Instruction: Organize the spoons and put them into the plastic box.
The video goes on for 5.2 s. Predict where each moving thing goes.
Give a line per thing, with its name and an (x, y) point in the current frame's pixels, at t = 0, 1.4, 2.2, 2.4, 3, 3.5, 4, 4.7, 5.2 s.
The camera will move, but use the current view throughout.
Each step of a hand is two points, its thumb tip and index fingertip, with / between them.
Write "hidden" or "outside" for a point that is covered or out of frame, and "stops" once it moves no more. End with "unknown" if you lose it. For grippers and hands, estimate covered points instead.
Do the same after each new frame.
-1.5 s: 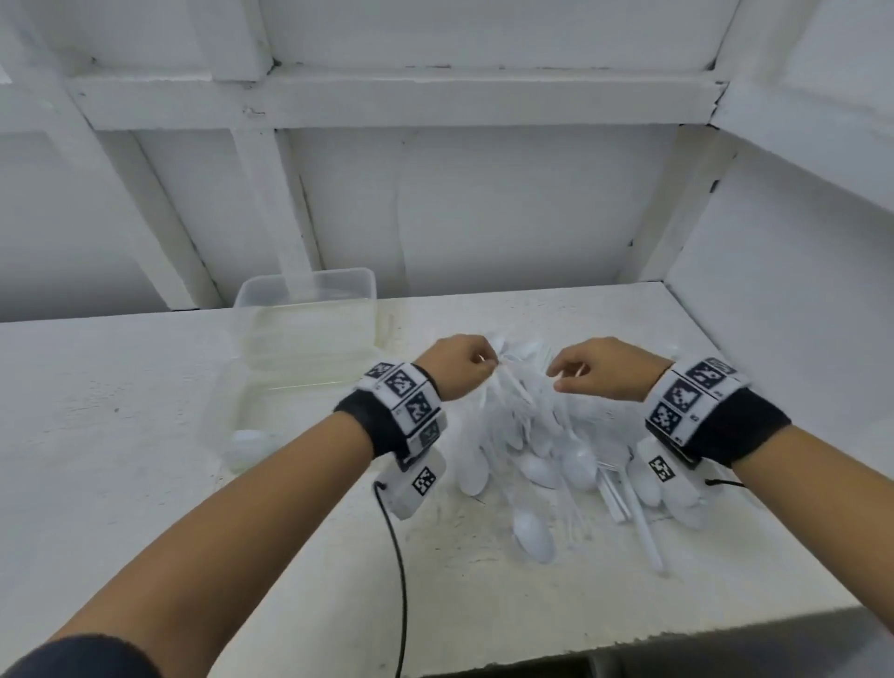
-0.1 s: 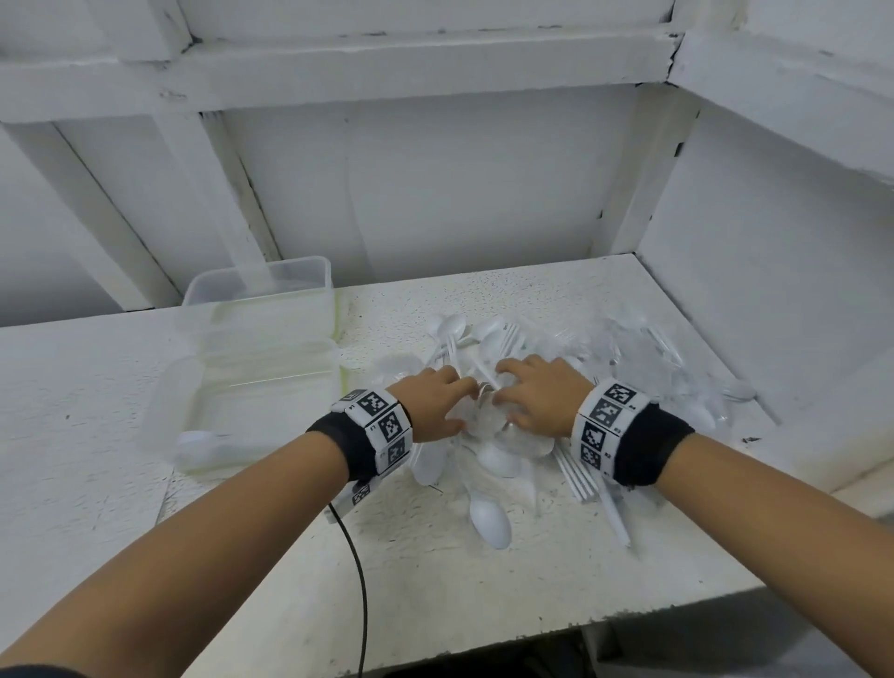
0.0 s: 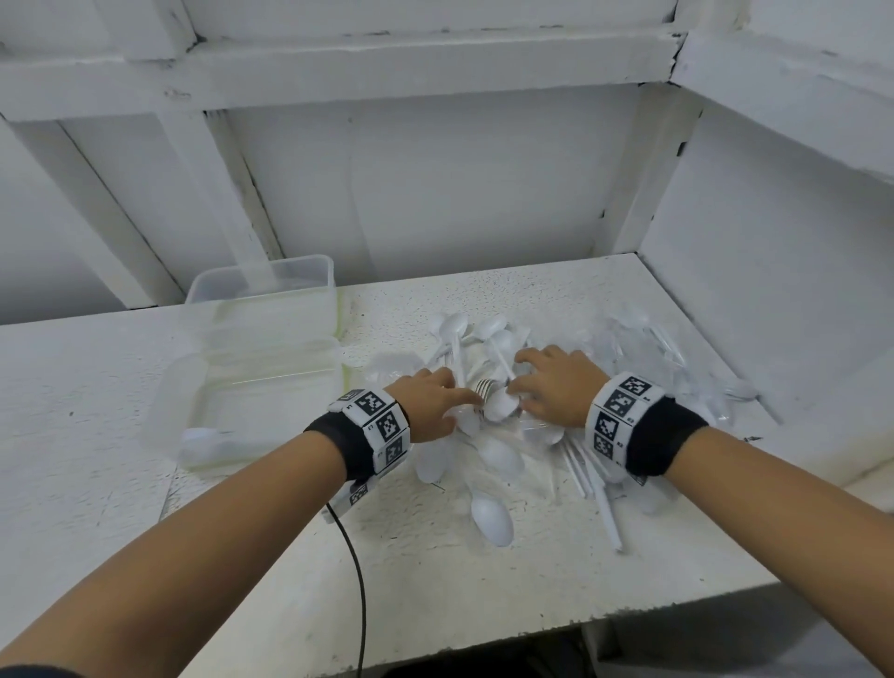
stack of white plastic spoons: hidden (540, 321) (539, 312) (511, 387) (553, 304) (637, 294) (570, 335) (498, 391) (504, 347)
few white plastic spoons: hidden hidden (455, 262) (458, 270) (479, 336) (496, 349) (514, 361) (375, 292) (405, 291)
left hand: (453, 417)/(480, 395) (483, 403)/(488, 401) (483, 257)/(474, 257) (462, 298)/(458, 280) (484, 341)/(478, 322) (501, 429)/(486, 413) (503, 375)/(491, 371) (375, 258)/(390, 282) (427, 305)/(415, 300)
right hand: (518, 400)/(505, 387) (549, 296)/(536, 302) (537, 304)/(531, 299) (506, 437)/(510, 391) (524, 291)/(526, 316) (589, 304)/(616, 302) (550, 337)/(543, 315) (506, 402)/(499, 401) (483, 370)/(494, 361)

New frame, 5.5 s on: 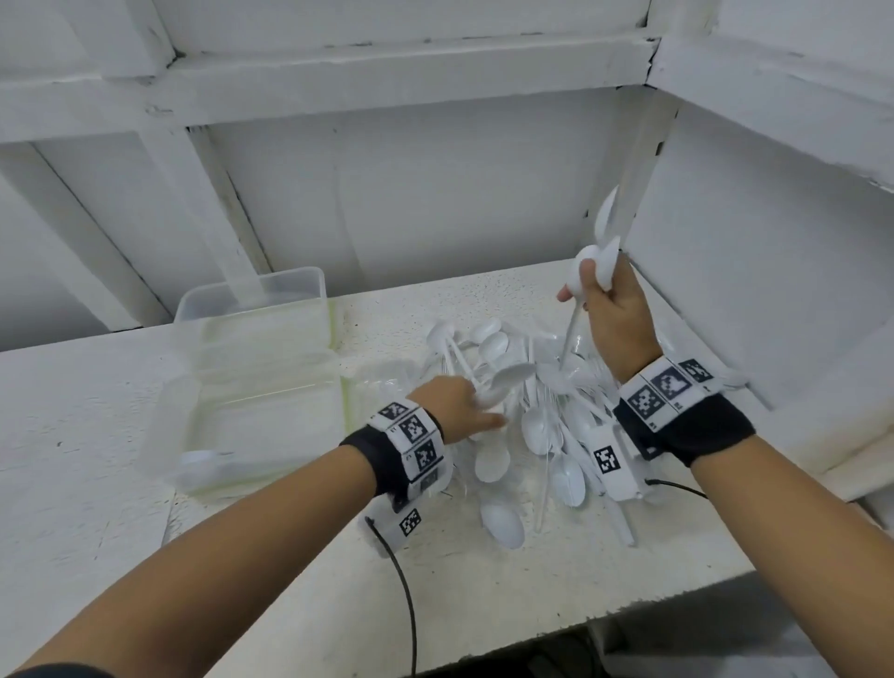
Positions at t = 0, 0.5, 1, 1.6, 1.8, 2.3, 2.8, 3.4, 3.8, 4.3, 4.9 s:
stack of white plastic spoons: (595, 268) (568, 277) (451, 368) (430, 316) (424, 320) (415, 318) (418, 311) (417, 351) (413, 340) (410, 336) (401, 348)
few white plastic spoons: (500, 384) (496, 393) (401, 305) (341, 296) (342, 295) (343, 292) (340, 293) (318, 292) (331, 300) (344, 299) (347, 300)
left hand: (506, 416)/(476, 420) (467, 412)/(457, 420) (432, 342)/(400, 352) (388, 319)/(402, 311) (393, 316)/(389, 313) (389, 311)/(379, 320) (380, 309)/(387, 334) (362, 298)/(350, 331) (368, 302)/(384, 330) (382, 308)/(397, 344) (371, 299)/(387, 333)
right hand: (586, 256)/(580, 262) (549, 299)/(561, 308) (449, 377)/(440, 347) (403, 337)/(401, 360) (395, 334)/(398, 318) (401, 324)/(396, 343) (418, 324)/(395, 317) (413, 357)/(390, 329) (406, 353)/(386, 338) (409, 339)/(394, 316) (409, 345)/(387, 334)

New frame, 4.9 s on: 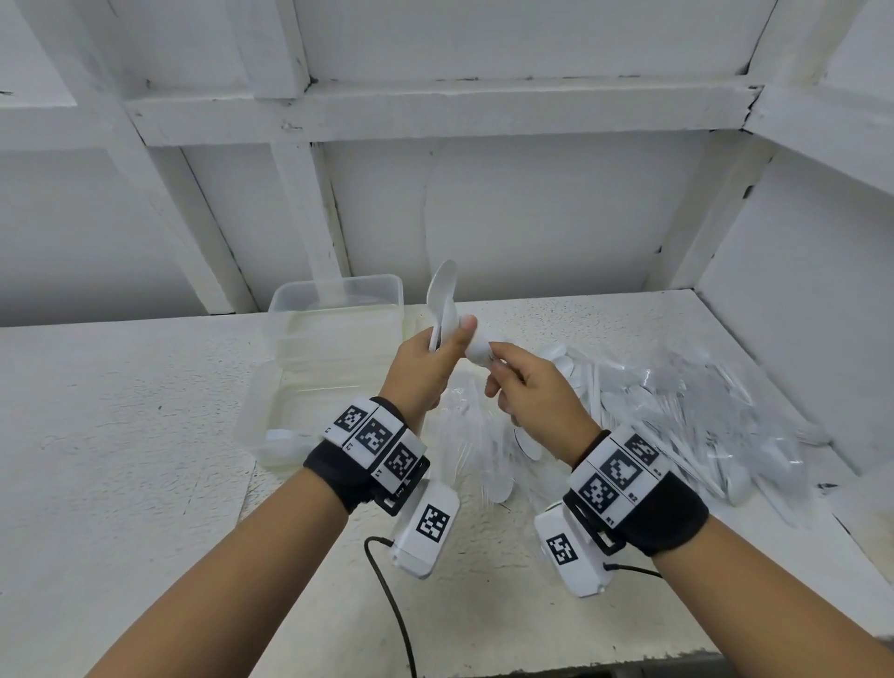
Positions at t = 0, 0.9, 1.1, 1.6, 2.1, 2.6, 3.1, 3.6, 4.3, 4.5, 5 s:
stack of white plastic spoons: (486, 358) (518, 290) (519, 293) (459, 328) (429, 331) (410, 328) (317, 319) (229, 364) (235, 421) (232, 421) (364, 438)
few white plastic spoons: (443, 308) (480, 354) (479, 355) hidden hidden hidden hidden hidden hidden hidden hidden
left hand: (467, 309)/(473, 342) (478, 354)/(506, 364) (475, 360)/(514, 369) (468, 343)/(492, 356) (454, 340)/(462, 362) (452, 340)/(478, 345) (386, 319)/(399, 320) (238, 389)/(224, 372) (247, 393)/(253, 388) stops
right hand: (493, 356)/(472, 343) (495, 304)/(509, 288) (492, 311)/(509, 289) (482, 329)/(472, 311) (467, 328)/(456, 309) (458, 330)/(436, 313) (398, 354)/(403, 315) (342, 370)/(350, 377) (354, 426)/(330, 421) (348, 425)/(330, 429) (339, 421)/(325, 407)

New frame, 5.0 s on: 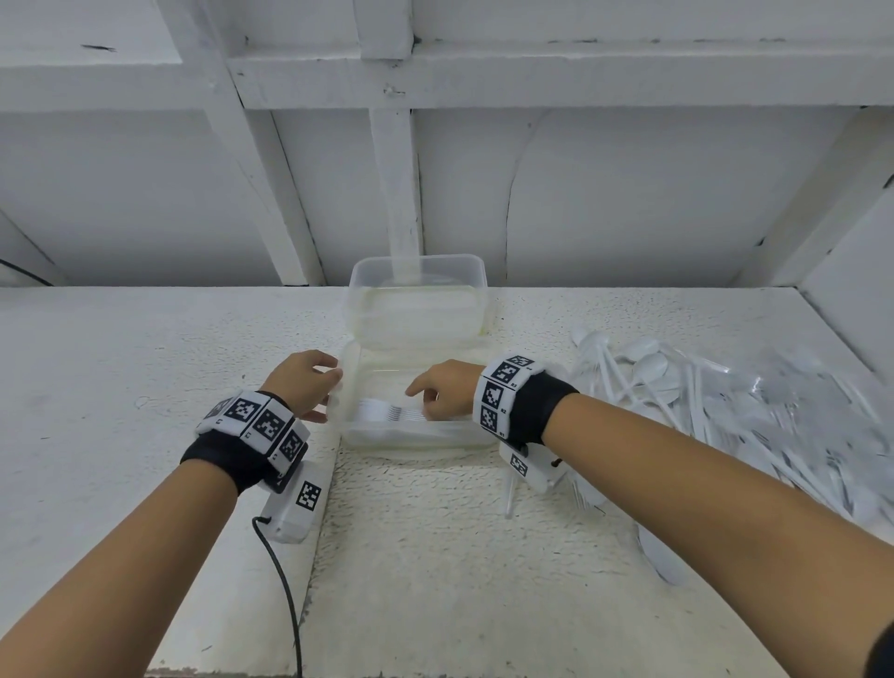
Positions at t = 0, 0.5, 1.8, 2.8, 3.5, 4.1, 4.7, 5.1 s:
bunch of white plastic spoons: hidden hidden (680, 347) (631, 348) (677, 366) (716, 381) (628, 313) (616, 329)
bunch of white plastic spoons: hidden hidden hidden hidden (842, 388) (839, 355) (712, 448) (697, 464)
left hand: (336, 370)/(336, 364) (534, 319)/(539, 315) (692, 344)/(692, 344) (641, 351)/(624, 337) (697, 458)/(699, 440) (725, 415)/(700, 389) (656, 315)/(645, 333) (634, 327)/(629, 343)
right hand: (427, 405)/(409, 390) (599, 352)/(579, 338) (715, 466)/(701, 454) (687, 430)/(703, 435) (866, 349)/(871, 394) (838, 341)/(861, 324) (716, 456)/(719, 459) (699, 467)/(689, 455)

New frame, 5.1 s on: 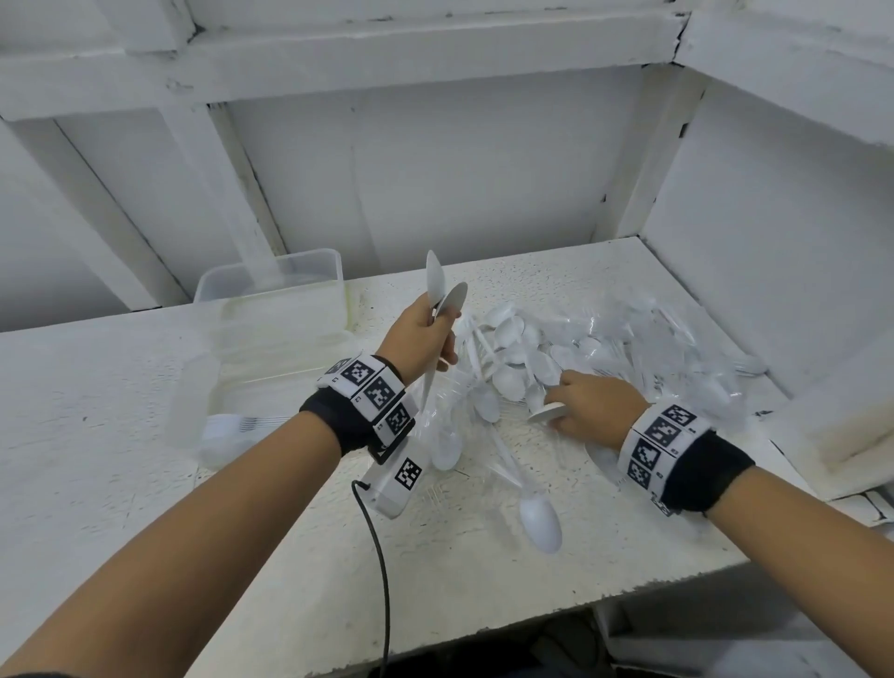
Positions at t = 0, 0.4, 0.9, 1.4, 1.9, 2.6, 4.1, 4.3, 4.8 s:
bunch of white plastic spoons: (441, 301) (448, 300) (448, 302) (558, 451) (572, 460) (454, 280) (444, 316) (440, 319) (409, 300)
bunch of white plastic spoons: (549, 412) (542, 423) (564, 381) (675, 296) (617, 352) (579, 444) (601, 286) (592, 284) (520, 299)
left hand: (456, 296)/(457, 312) (459, 322)/(453, 329) (456, 318)/(455, 311) (544, 463)/(541, 450) (564, 483)/(559, 449) (484, 281)/(476, 306) (478, 338)/(467, 349) (476, 329)/(482, 354) (416, 332)/(404, 349)
right hand: (548, 414)/(544, 405) (544, 421)/(523, 394) (562, 381)/(559, 368) (677, 257)/(663, 280) (609, 371)/(623, 320) (575, 452)/(585, 430) (558, 275)/(557, 281) (541, 270)/(542, 276) (511, 311)/(522, 302)

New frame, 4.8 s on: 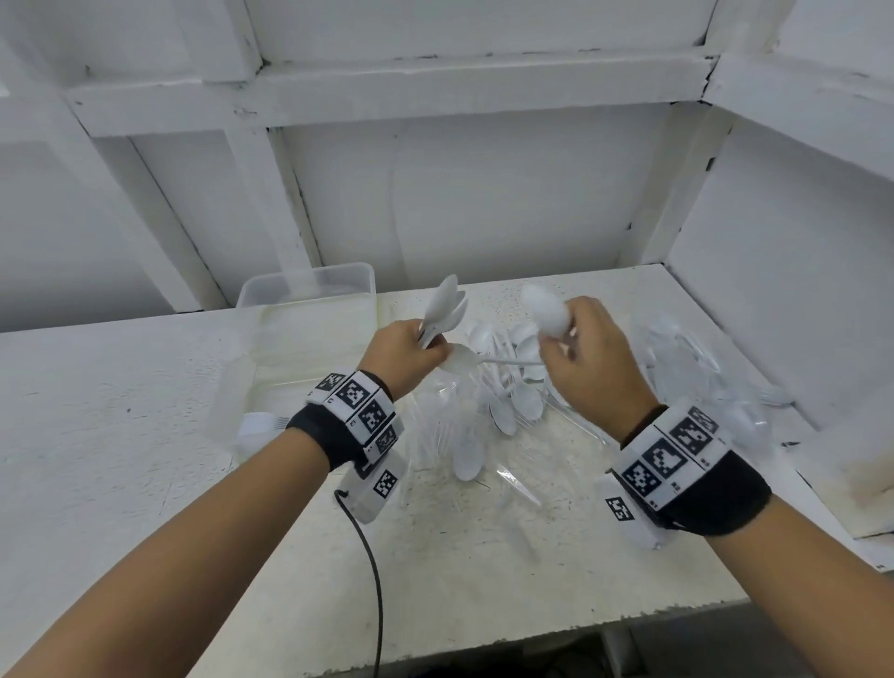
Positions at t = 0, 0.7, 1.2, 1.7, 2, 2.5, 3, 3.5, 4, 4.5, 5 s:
bunch of white plastic spoons: (441, 313) (418, 306) (421, 303) (407, 295) (412, 293) (405, 295) (404, 299) (432, 300) (439, 310) (426, 309) (422, 303)
bunch of white plastic spoons: (549, 316) (483, 339) (482, 331) (482, 338) (484, 339) (481, 317) (458, 341) (478, 338) (474, 331) (471, 325) (487, 321)
left hand: (447, 343)/(434, 359) (461, 322)/(457, 339) (462, 319)/(453, 339) (459, 308)/(453, 321) (456, 312)/(446, 329) (453, 312)/(451, 329) (448, 312)/(440, 329) (461, 309)/(460, 334) (451, 313)/(461, 332) (445, 311)/(457, 329) (433, 306)/(439, 332)
right hand: (540, 327)/(551, 319) (467, 342)/(467, 352) (469, 331)/(457, 339) (471, 330)/(460, 339) (474, 333)/(462, 350) (491, 309)/(478, 306) (468, 337)/(446, 342) (472, 323)/(469, 331) (467, 312)/(470, 303) (471, 301)/(464, 316) (492, 294)/(488, 313)

